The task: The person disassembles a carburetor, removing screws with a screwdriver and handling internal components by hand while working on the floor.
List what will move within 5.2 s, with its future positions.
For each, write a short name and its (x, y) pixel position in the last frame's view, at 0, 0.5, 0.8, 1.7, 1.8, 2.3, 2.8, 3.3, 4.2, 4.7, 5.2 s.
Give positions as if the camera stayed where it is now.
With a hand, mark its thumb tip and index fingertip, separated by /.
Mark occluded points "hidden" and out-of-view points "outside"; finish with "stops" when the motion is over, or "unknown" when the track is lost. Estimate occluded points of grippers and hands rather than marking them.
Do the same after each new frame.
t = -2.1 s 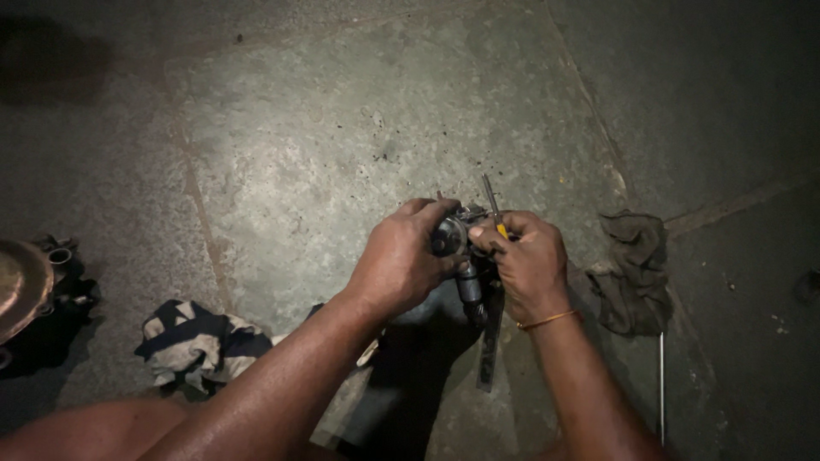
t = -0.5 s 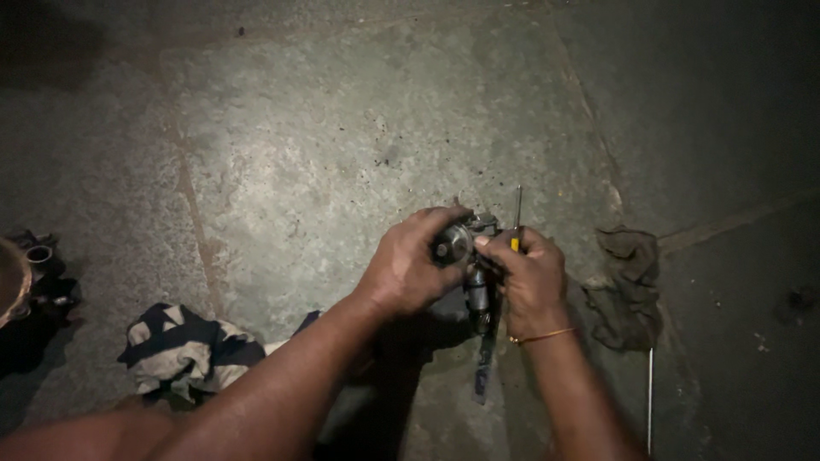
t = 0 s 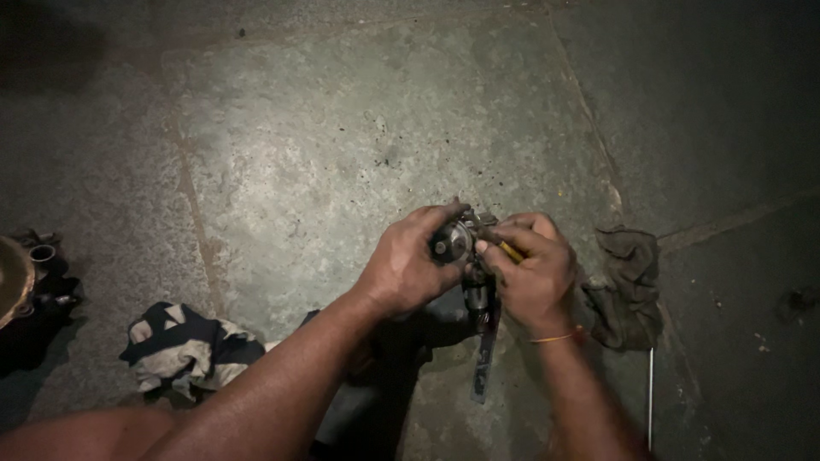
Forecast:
left hand: (464, 268)/(460, 204) (460, 270)/(464, 197) (457, 269)/(465, 197) (466, 271)/(467, 199) (464, 266)/(467, 198) (465, 263)/(466, 198) (467, 266)/(471, 200) (467, 259)/(454, 204) (470, 269)/(464, 206) (468, 272)/(470, 216) (471, 280)/(475, 227)

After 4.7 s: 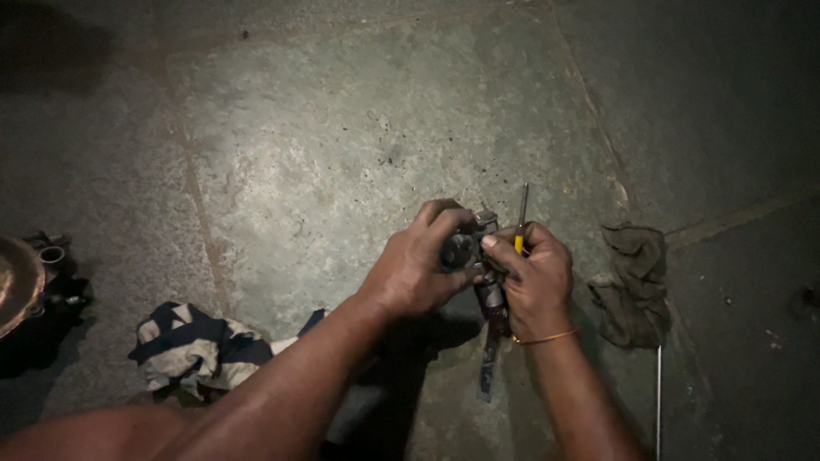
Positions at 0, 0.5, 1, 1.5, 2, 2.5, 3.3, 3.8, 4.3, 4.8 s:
yellow-sleeved screwdriver shaft: (519, 242) (518, 246) (521, 248) (520, 246) (568, 240) (576, 215) (582, 222) (581, 222) (580, 220) (533, 179)
right hand: (488, 241)/(498, 243) (489, 244)/(497, 245) (490, 244)/(504, 245) (490, 242)/(499, 244) (567, 233)/(573, 212) (573, 215)/(595, 188) (576, 213)/(604, 207) (574, 211)/(604, 209) (565, 210)/(594, 205) (507, 187)/(516, 172)

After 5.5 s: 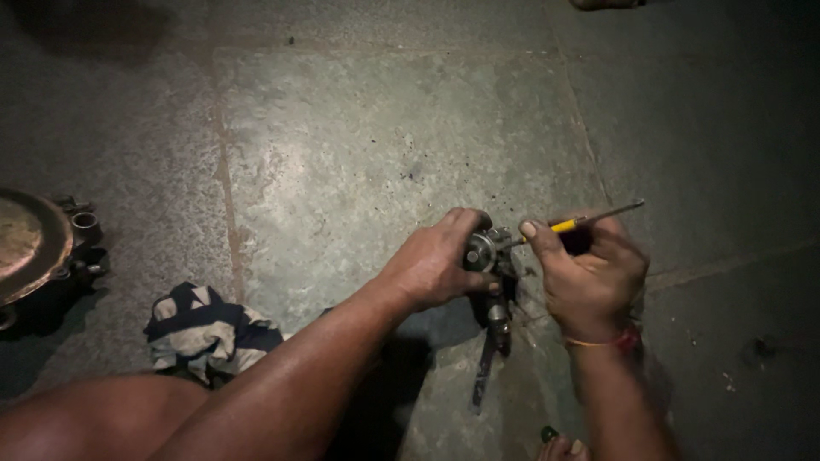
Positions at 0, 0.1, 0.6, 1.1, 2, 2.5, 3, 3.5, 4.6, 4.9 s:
metal carburetor: (489, 262) (490, 263) (490, 267) (486, 268) (493, 281) (500, 287) (499, 283) (496, 283) (501, 279) (502, 274)
yellow-sleeved screwdriver shaft: (565, 227) (570, 233) (580, 262) (577, 283) (596, 306) (597, 306) (590, 296) (591, 311) (586, 297) (585, 299)
left hand: (493, 288)/(487, 226) (493, 288)/(485, 225) (493, 292)/(481, 230) (495, 290)/(479, 226) (513, 314)/(454, 246) (519, 297)/(527, 276) (517, 288)/(521, 270) (517, 313)/(471, 232) (517, 284)/(514, 271) (519, 288)/(504, 246)
right hand: (532, 224)/(554, 229) (535, 225)/(559, 230) (536, 235)/(561, 252) (536, 248)/(565, 293) (569, 262)/(579, 315) (569, 258)/(579, 312) (572, 300)/(583, 283) (575, 290)/(579, 312) (564, 293)/(585, 273) (561, 280)/(581, 290)

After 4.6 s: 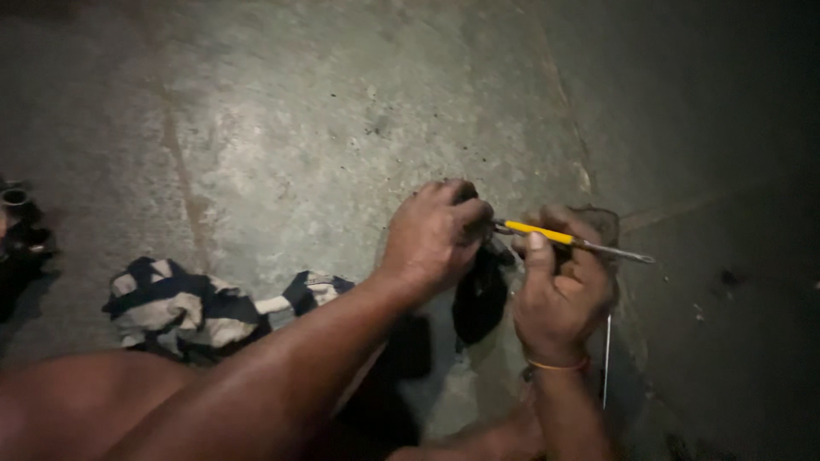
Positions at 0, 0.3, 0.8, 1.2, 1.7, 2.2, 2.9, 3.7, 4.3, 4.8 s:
yellow-sleeved screwdriver shaft: (555, 237) (556, 239) (561, 224) (553, 226) (550, 215) (549, 224) (559, 220) (559, 215) (546, 224) (549, 224)
green screwdriver handle: (527, 374) (527, 374) (527, 374) (527, 374) (527, 374) (684, 282) (806, 257) (735, 229) (686, 248) (699, 250)
left hand: (488, 232)/(484, 218) (489, 235)/(473, 193) (484, 232)/(485, 221) (478, 233)/(481, 220) (476, 230)/(476, 219) (477, 231)/(477, 221) (474, 226)/(477, 218) stops
right hand: (532, 235)/(553, 213) (531, 223)/(552, 230) (537, 228)/(549, 211) (536, 238)/(560, 214) (585, 407)/(578, 378) (641, 295)/(685, 295) (695, 244)/outside (641, 218)/(742, 173) (614, 217)/(715, 184) (616, 216)/(714, 184)

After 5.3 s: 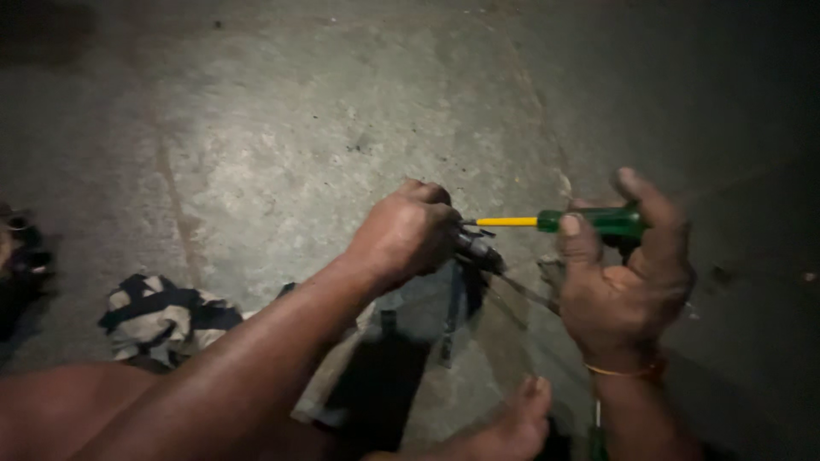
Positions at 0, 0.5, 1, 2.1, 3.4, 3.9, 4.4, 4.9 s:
metal carburetor: (460, 239) (443, 227) (442, 232) (441, 231) (442, 227) (441, 226) (446, 234) (434, 237)
yellow-sleeved screwdriver shaft: (509, 222) (505, 223) (504, 226) (503, 220) (499, 214) (499, 216) (526, 219) (578, 214)
green screwdriver handle: (594, 223) (587, 234) (591, 239) (589, 232) (582, 219) (582, 224) (621, 221) (691, 221)
left hand: (448, 234)/(449, 230) (457, 254)/(412, 182) (456, 259)/(415, 187) (460, 256)/(415, 190) (454, 250)/(420, 188) (454, 248)/(424, 185) (429, 263)/(456, 190) (452, 223)/(412, 219)
right hand: (564, 213)/(623, 172) (556, 223)/(619, 183) (567, 218)/(626, 188) (558, 213)/(615, 186) (562, 222)/(603, 174) (559, 211)/(604, 201) (607, 211)/(654, 196) (686, 223)/(727, 200)

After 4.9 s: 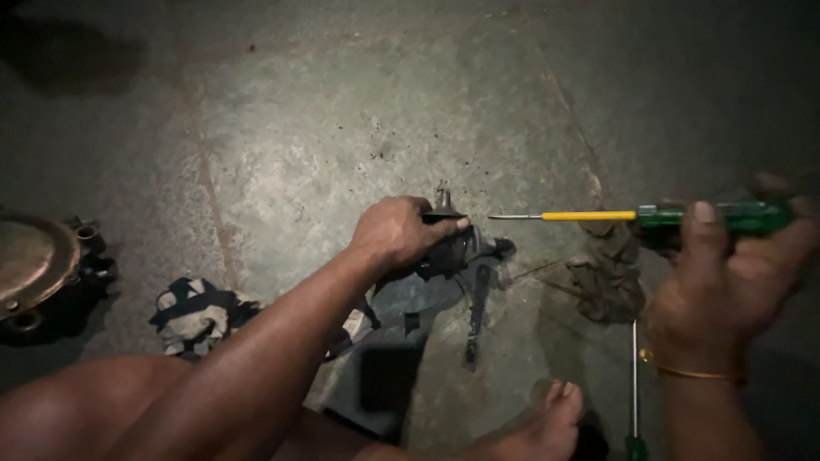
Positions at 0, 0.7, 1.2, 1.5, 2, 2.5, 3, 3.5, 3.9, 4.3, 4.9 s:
metal carburetor: (447, 241) (458, 228) stops
yellow-sleeved screwdriver shaft: (589, 215) (536, 214) (520, 211) (509, 217) (507, 217) (500, 215) (499, 207) (496, 207) (492, 209) (493, 212) (506, 221)
green screwdriver handle: (712, 220) (637, 215) (612, 220) (599, 224) (595, 224) (583, 220) (580, 206) (576, 206) (570, 214) (574, 216) (588, 237)
left hand: (464, 226)/(427, 223) (451, 236)/(436, 193) stops
right hand: (704, 222)/(749, 197) (603, 217)/(685, 190) (591, 226)/(646, 189) (580, 235)/(629, 188) (578, 233)/(622, 192) (576, 229)/(616, 177) (546, 213)/(615, 171) (565, 204)/(612, 158) (550, 208)/(597, 170) (552, 212)/(594, 178) (572, 233)/(585, 227)

